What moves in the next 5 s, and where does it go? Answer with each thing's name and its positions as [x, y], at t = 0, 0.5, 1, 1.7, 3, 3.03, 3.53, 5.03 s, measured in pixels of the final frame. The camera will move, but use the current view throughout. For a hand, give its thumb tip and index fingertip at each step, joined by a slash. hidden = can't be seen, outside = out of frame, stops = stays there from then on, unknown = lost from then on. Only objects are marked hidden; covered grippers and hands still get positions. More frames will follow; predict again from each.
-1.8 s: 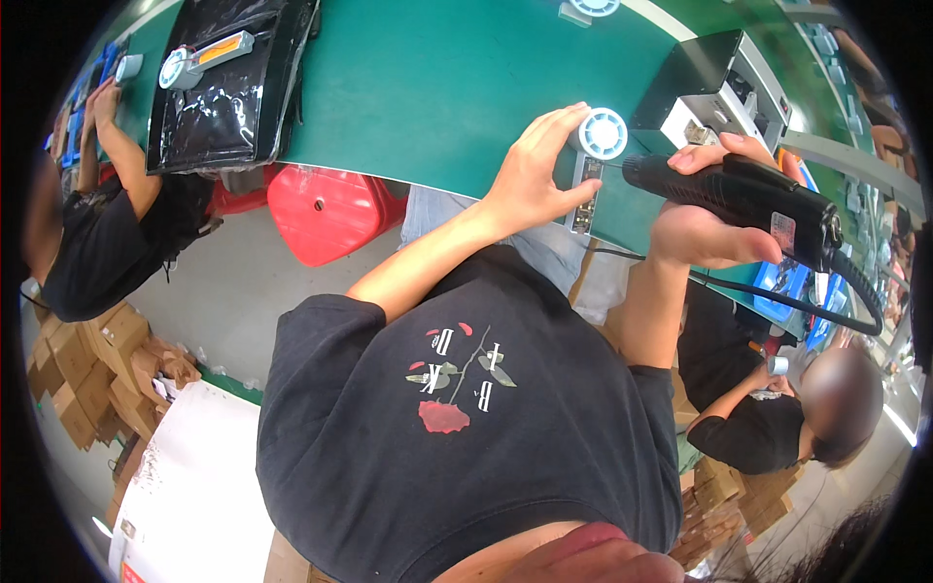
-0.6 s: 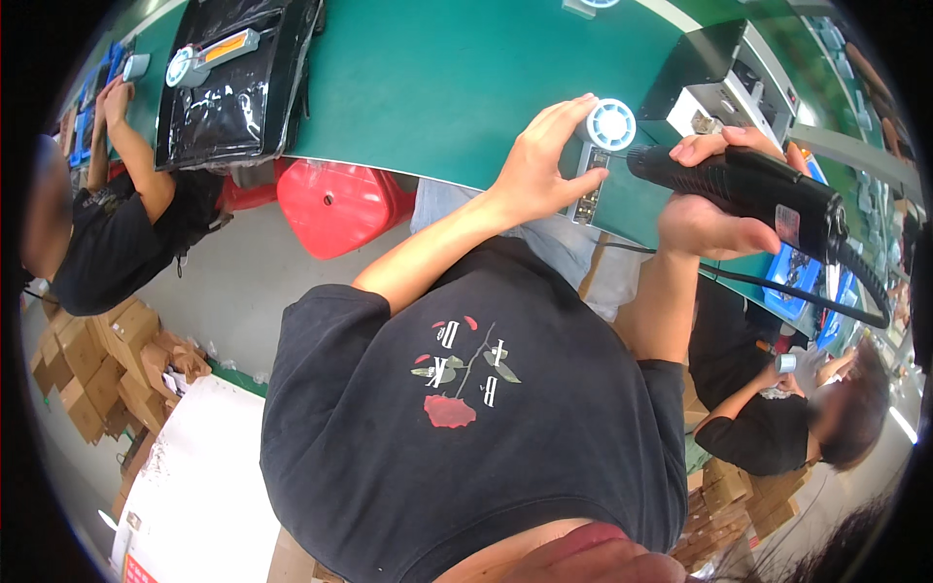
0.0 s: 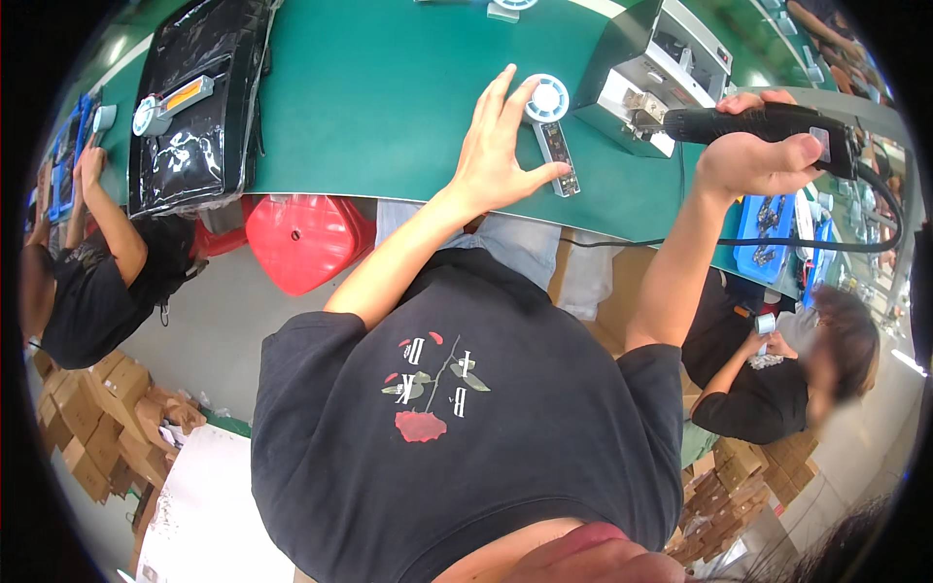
black electric screwdriver: [762, 133] [705, 229] [686, 232] [668, 248] [711, 223] [711, 222] [703, 219] [697, 213]
right hand: [818, 140]/[798, 107] [768, 303]/[773, 193] [736, 301]/[749, 195] [676, 322]/[724, 216] [768, 272]/[764, 188] [766, 269]/[764, 187] [757, 270]/[754, 180] [736, 263]/[753, 175]

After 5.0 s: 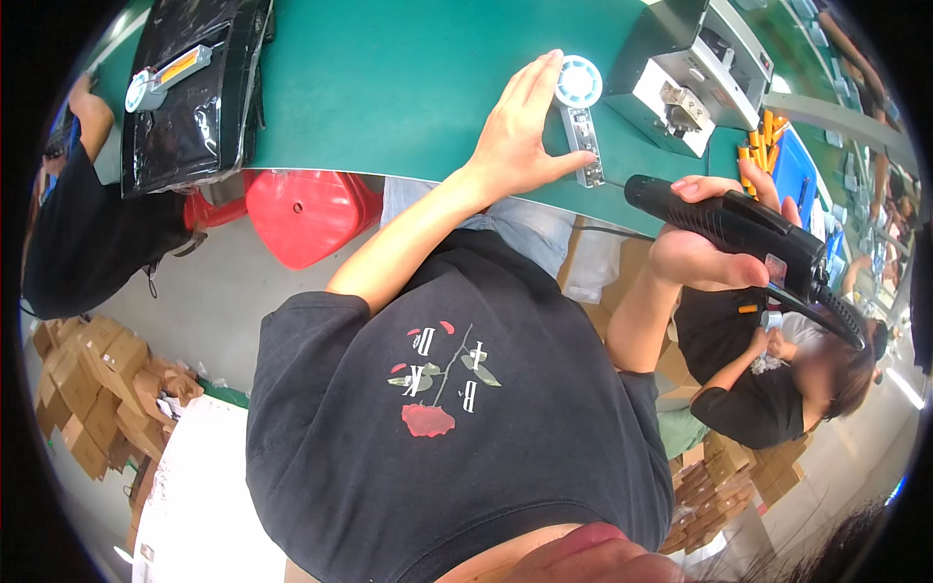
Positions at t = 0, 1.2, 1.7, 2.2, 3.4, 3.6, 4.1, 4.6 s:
black electric screwdriver: [732, 226] [796, 148] [728, 114] [716, 107] [665, 246] [668, 238] stops
light blue handheld fan: [579, 112] [577, 112] [574, 113] [576, 111] [578, 111] [647, 19] outside outside
left hand: [587, 156]/[558, 55] [582, 137]/[562, 55] [583, 135]/[564, 57] [584, 136]/[566, 58] [593, 152]/[585, 126] [595, 62]/[610, 40] outside outside
right hand: [769, 289]/[789, 194] [851, 160]/[839, 129] [803, 145]/[799, 80] [766, 124]/[778, 65] [694, 218]/[680, 203] [695, 215]/[682, 201] [689, 206]/[677, 198] [694, 206]/[677, 197]

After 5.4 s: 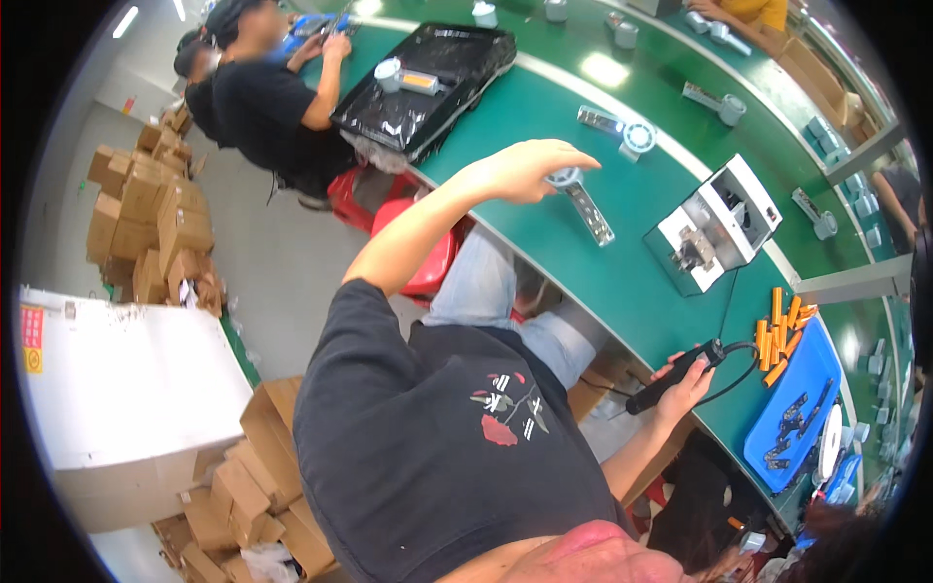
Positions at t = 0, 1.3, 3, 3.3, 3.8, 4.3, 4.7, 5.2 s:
black electric screwdriver: [674, 377] [681, 380] [693, 376] [702, 378] [699, 377] [684, 375] stops
light blue handheld fan: [574, 191] [605, 234] [614, 244] [622, 244] [614, 241] stops
left hand: [552, 186]/[593, 164] [607, 253]/[610, 185] [622, 261]/[630, 200] [630, 265]/[637, 203] [623, 260]/[630, 200] [611, 260]/[620, 201] [608, 260]/[617, 201] [608, 262]/[630, 211]
right hand: [702, 359]/[697, 346] [715, 353]/[703, 345] [731, 342]/[714, 342] [738, 343]/[722, 341] [733, 339]/[718, 338] [722, 342]/[705, 342] stops

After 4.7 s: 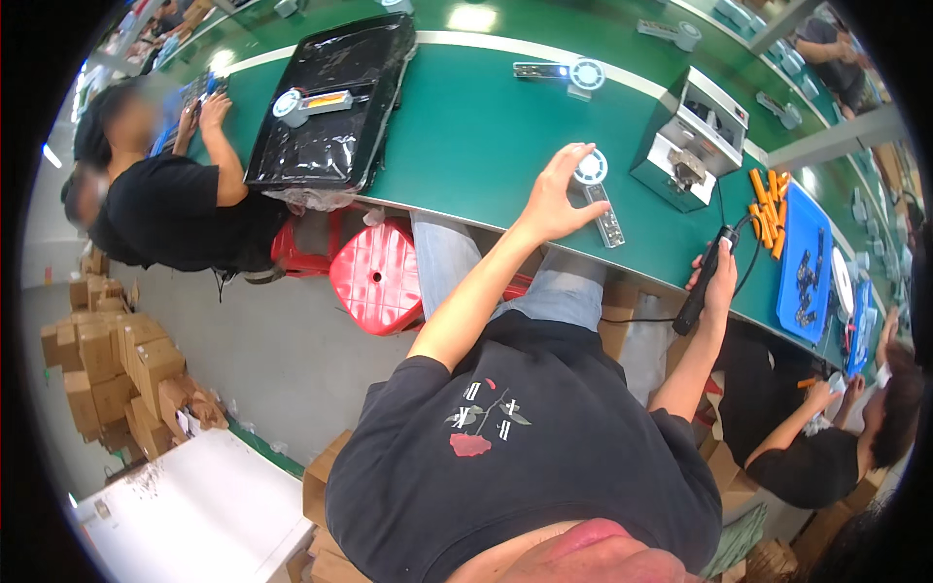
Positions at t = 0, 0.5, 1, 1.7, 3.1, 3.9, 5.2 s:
black electric screwdriver: [704, 281] [709, 282] [707, 287] [763, 148] [674, 146] [671, 143] [763, 152]
left hand: [604, 207]/[591, 147] [603, 208]/[607, 152] [607, 229]/[597, 171] [599, 213]/[589, 163] [604, 215]/[596, 165] unknown
right hand: [724, 240]/[708, 247] [730, 242]/[711, 247] [737, 254]/[719, 251] [789, 114]/[792, 113] [694, 108]/[711, 97] [690, 114]/[708, 98] [794, 109]/[778, 123]

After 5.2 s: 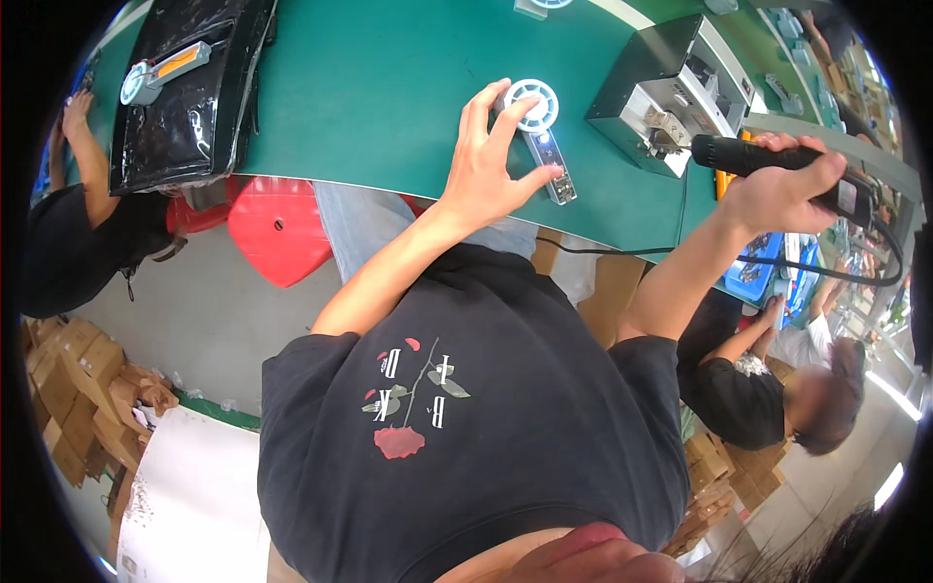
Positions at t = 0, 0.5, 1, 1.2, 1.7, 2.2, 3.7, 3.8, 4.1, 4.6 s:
black electric screwdriver: [780, 171] [711, 263] [682, 249] [669, 267] [730, 248] [775, 170] [696, 244] [693, 247] [708, 234] [776, 173]
right hand: [842, 158]/[809, 146] [773, 299]/[784, 243] [724, 274]/[758, 224] [683, 312]/[743, 250] [773, 307]/[804, 224] [838, 174]/[828, 147] [733, 270]/[757, 220] [727, 278]/[752, 222] [761, 275]/[779, 213] [820, 148]/[812, 143]

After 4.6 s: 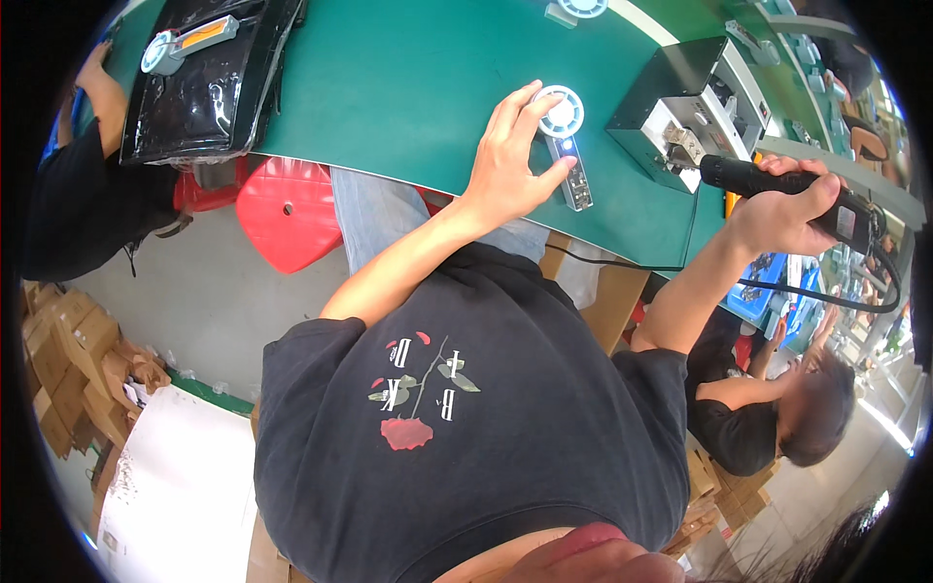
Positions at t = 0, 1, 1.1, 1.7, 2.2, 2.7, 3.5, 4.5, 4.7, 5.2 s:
black electric screwdriver: [786, 195] [695, 147] [693, 148] [683, 155] [759, 225] [654, 260] stops
right hand: [829, 174]/[822, 169] [720, 104]/[757, 94] [718, 106]/[758, 95] [686, 120]/[739, 105] [802, 206]/[807, 186] [660, 226]/[660, 220] [654, 222]/[657, 219] [663, 229]/[661, 223] stops

